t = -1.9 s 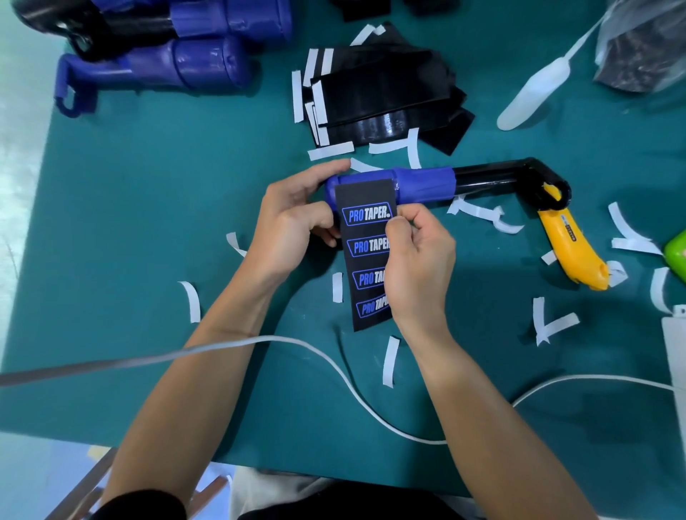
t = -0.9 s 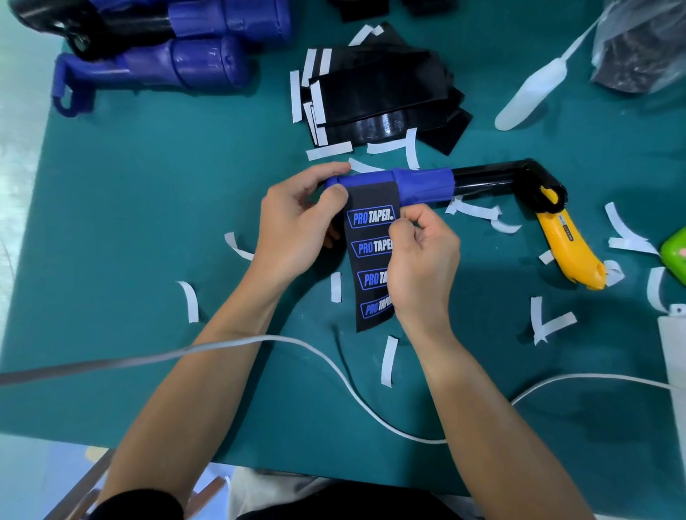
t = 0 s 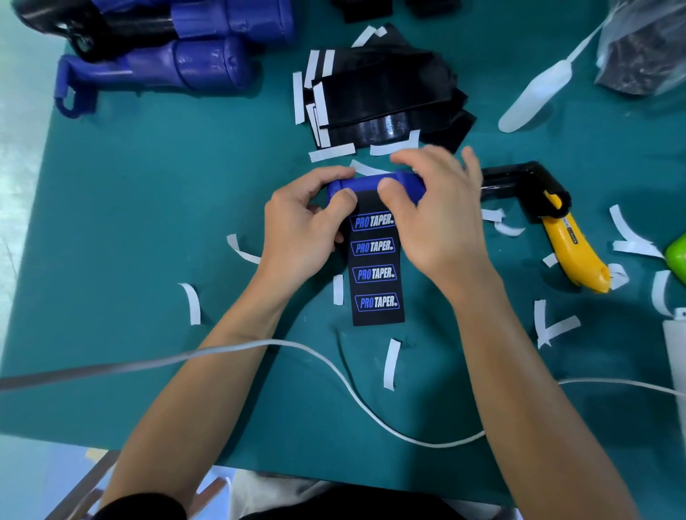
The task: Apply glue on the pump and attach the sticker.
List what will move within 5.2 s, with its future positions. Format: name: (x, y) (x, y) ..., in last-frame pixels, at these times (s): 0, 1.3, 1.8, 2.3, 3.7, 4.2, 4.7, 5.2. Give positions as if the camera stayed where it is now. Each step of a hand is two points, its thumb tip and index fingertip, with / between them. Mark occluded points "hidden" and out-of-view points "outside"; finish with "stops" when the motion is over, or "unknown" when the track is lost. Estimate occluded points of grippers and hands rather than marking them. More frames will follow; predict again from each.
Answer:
blue and black pump: (413, 185) (421, 189) (432, 192) (433, 197) (434, 205) (432, 235) (419, 268) (418, 275)
black ProTaper sticker: (374, 257) (376, 259) (376, 259) (369, 254) (364, 202) (372, 198) (374, 199) (379, 206)
left hand: (347, 191)/(353, 175) (347, 180)/(357, 185) (347, 181)/(354, 185) (366, 203)/(353, 156) (363, 206)/(331, 145) (369, 197)/(342, 153) (363, 200)/(372, 191) (385, 199)/(380, 204)
right hand: (389, 175)/(395, 159) (408, 172)/(394, 161) (414, 182)/(401, 156) (425, 212)/(429, 185) (429, 211)/(433, 188) (408, 249)/(418, 231) (434, 237)/(400, 279) (417, 206)/(395, 194)

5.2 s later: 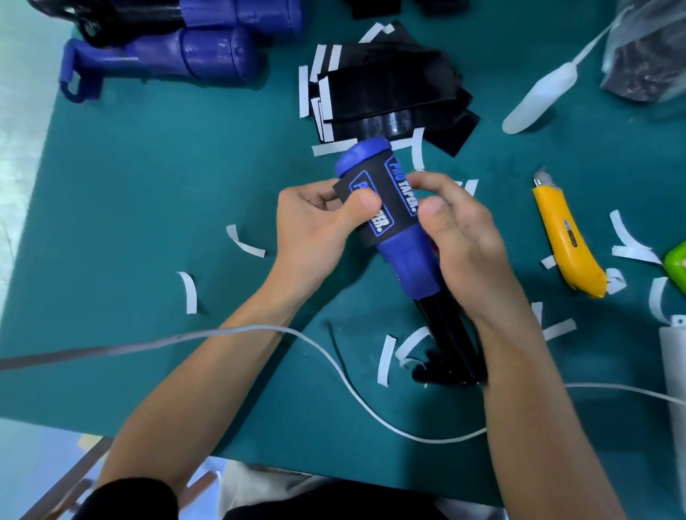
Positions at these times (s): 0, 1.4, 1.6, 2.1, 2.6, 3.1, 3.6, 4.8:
blue and black pump: (416, 270) (311, 204) (359, 230) (352, 211) (373, 228) stops
black ProTaper sticker: (379, 199) (437, 220) (423, 220) (422, 215) (424, 215) (422, 213) (421, 212) (427, 217)
white backing paper strip: hidden (417, 229) (403, 212) (355, 181) (309, 150) stops
left hand: (386, 192)/(381, 198) (402, 222)/(408, 208) (380, 206)/(384, 211) (278, 176)/(307, 122) (383, 241)/(402, 191) (394, 231)/(402, 189) (405, 227)/(403, 191) (405, 218)/(407, 192)
right hand: (418, 201)/(396, 189) (413, 249)/(423, 201) (416, 249)/(419, 203) (425, 244)/(423, 195) (424, 243)/(423, 192) (439, 230)/(439, 233) (439, 226)/(442, 230) (439, 227)/(453, 198)

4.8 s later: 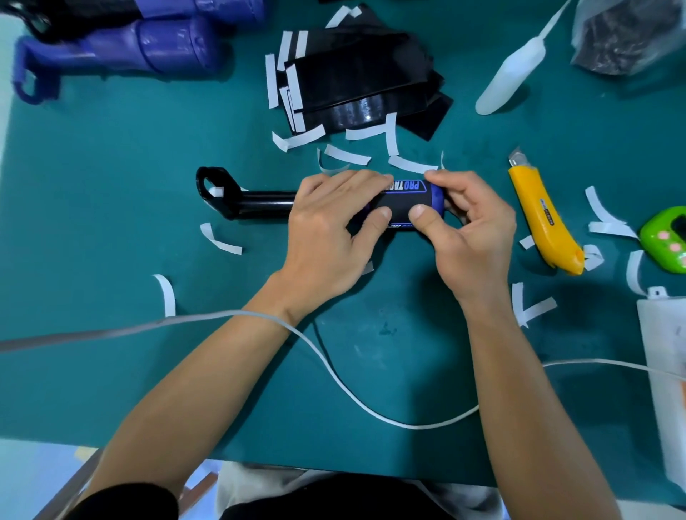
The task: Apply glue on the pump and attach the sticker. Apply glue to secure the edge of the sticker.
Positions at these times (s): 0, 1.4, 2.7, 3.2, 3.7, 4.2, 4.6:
blue and black pump: (354, 218) (364, 211) stops
translucent glue bottle: (512, 75) (512, 75) (501, 161) (504, 183) (506, 181) (523, 171) (491, 183)
left hand: (381, 205)/(381, 179) (398, 221)/(374, 180) stops
right hand: (416, 212)/(427, 182) (413, 233)/(418, 179) (478, 164)/(524, 146) (477, 200)/(498, 177) (509, 177)/(484, 166) (510, 173)/(495, 171) (444, 172)/(427, 198)

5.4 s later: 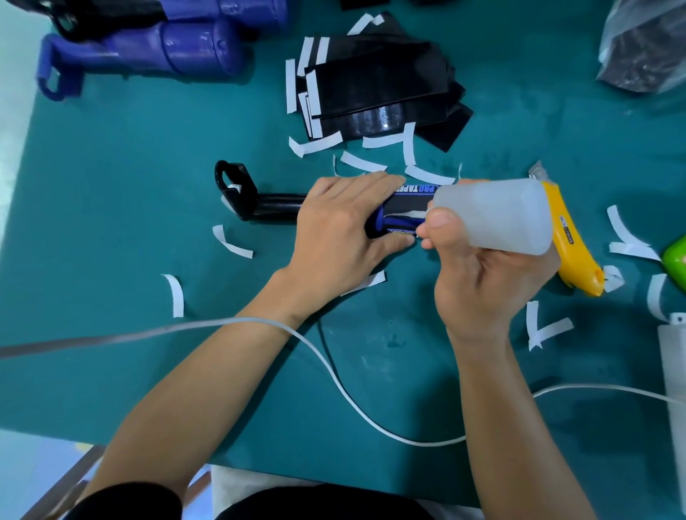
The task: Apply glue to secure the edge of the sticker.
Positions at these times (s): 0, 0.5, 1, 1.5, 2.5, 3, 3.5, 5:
translucent glue bottle: (493, 214) (494, 219) (488, 219) (495, 217) (504, 217) (509, 216) stops
right hand: (450, 202)/(441, 218) (448, 207)/(443, 218) (446, 209)/(440, 218) (455, 205)/(443, 219) (462, 206)/(450, 215) (468, 200)/(450, 220) (466, 204)/(452, 214) (467, 208)/(455, 216)

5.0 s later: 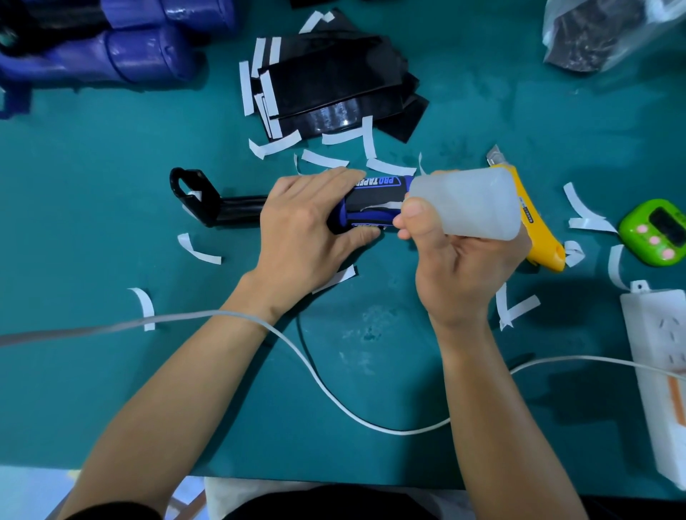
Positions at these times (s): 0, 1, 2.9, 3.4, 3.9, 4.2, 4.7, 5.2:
translucent glue bottle: (465, 203) (477, 204) hidden (547, 198) (516, 152) (486, 88) (483, 90) (481, 92)

